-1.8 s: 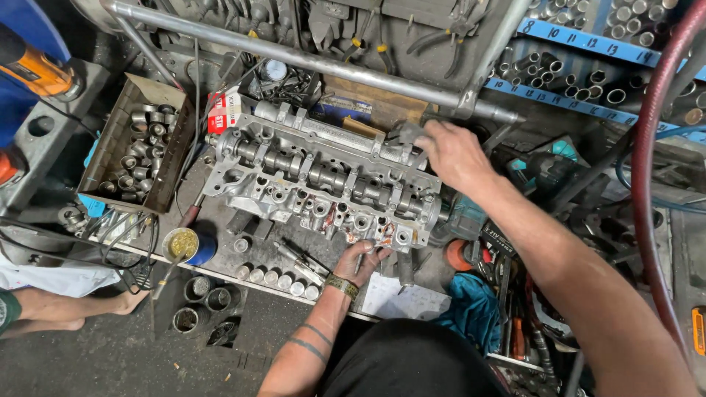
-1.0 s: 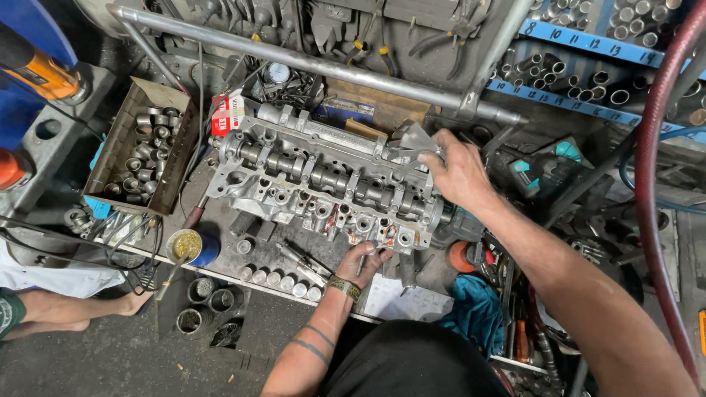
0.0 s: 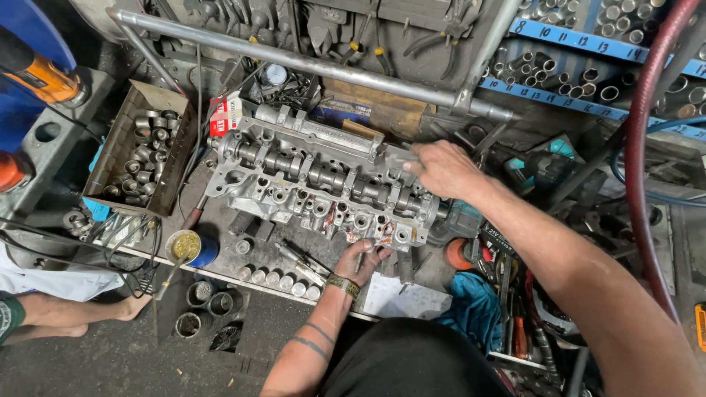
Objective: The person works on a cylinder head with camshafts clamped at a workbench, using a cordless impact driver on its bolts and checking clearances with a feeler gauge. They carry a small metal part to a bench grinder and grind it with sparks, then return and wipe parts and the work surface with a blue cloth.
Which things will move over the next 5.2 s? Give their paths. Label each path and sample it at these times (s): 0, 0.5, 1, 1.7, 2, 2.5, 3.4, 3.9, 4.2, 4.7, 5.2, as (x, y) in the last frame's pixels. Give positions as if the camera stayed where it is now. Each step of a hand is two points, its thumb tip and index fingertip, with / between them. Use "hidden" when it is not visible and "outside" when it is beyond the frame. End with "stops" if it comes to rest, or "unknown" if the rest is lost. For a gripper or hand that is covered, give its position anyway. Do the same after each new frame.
metal feeler gauge set: (399, 159) (389, 169) (436, 130) (417, 142) (410, 149) (401, 154) (465, 238) (436, 301) (437, 334) (439, 367) (436, 342)
left hand: (370, 244)/(372, 243) (369, 243)/(379, 233) (373, 240)/(381, 232) (374, 241)/(374, 239) (375, 238)/(374, 236) (371, 239)/(371, 237) (372, 256)/(373, 250) (430, 311)/(430, 310) (434, 352)/(439, 359) (433, 373)/(443, 380) (418, 347)/(424, 348)
right hand: (407, 165)/(413, 152) (400, 177)/(405, 168) (440, 137)/(441, 124) (416, 158)/(422, 134) (407, 170)/(411, 152) (402, 175)/(407, 153) (463, 252)/(468, 223) (451, 287)/(449, 274) (454, 322)/(447, 314) (489, 311)/(457, 331) (472, 298)/(441, 310)

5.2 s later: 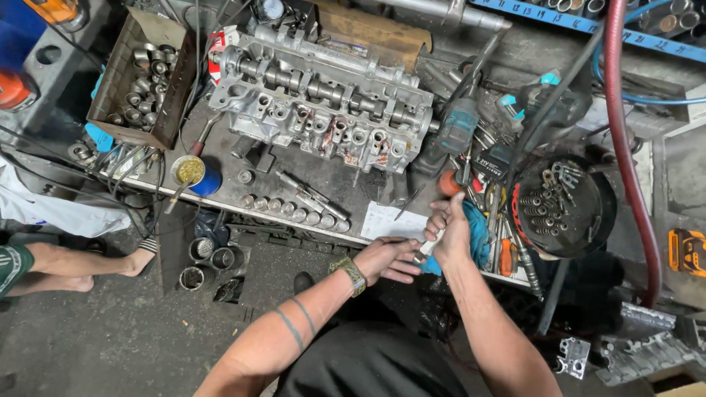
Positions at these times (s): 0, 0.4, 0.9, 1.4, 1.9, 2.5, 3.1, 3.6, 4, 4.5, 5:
metal feeler gauge set: (430, 243) (413, 223) (392, 233) (385, 236) (386, 242) (386, 245) (421, 217) (388, 203) stops
blue cloth: (473, 235) (473, 235) (473, 235) (473, 235) (473, 235) (473, 235) (473, 235) (468, 244) (357, 207) (385, 200) (348, 211)
left hand: (413, 241)/(419, 247) (400, 239)/(401, 229) (378, 223)/(383, 227) (376, 228)/(385, 231) (377, 237)/(385, 235) (384, 236)/(379, 230) (350, 222)/(345, 202) (326, 190)/(355, 191) (330, 188)/(368, 187) (360, 228)/(364, 202) (326, 154)/(337, 170)
right hand: (463, 193)/(434, 209) (420, 209)/(415, 201) (407, 231)/(402, 228) (397, 246)/(395, 238) (395, 250)/(395, 243) (396, 250)/(394, 240) (420, 229)/(438, 223) (486, 223)/(484, 236) (341, 186)/(347, 184) (412, 165)/(382, 160) (324, 220)/(331, 194)

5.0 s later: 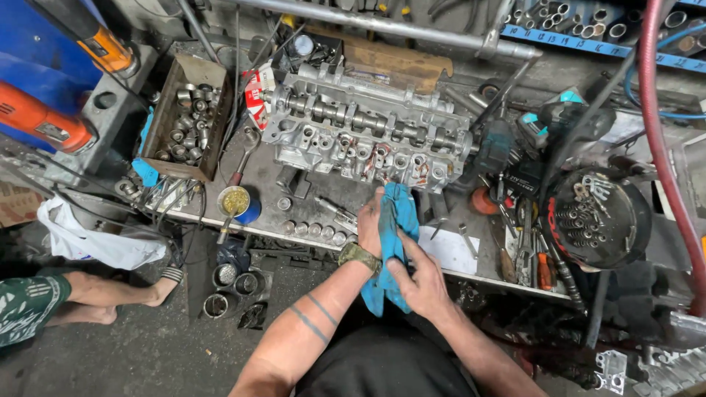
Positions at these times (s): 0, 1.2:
blue cloth: (394, 245) (396, 222)
left hand: (383, 193)/(390, 207) (408, 205)/(408, 194)
right hand: (394, 259)/(397, 234) (403, 241)/(417, 213)

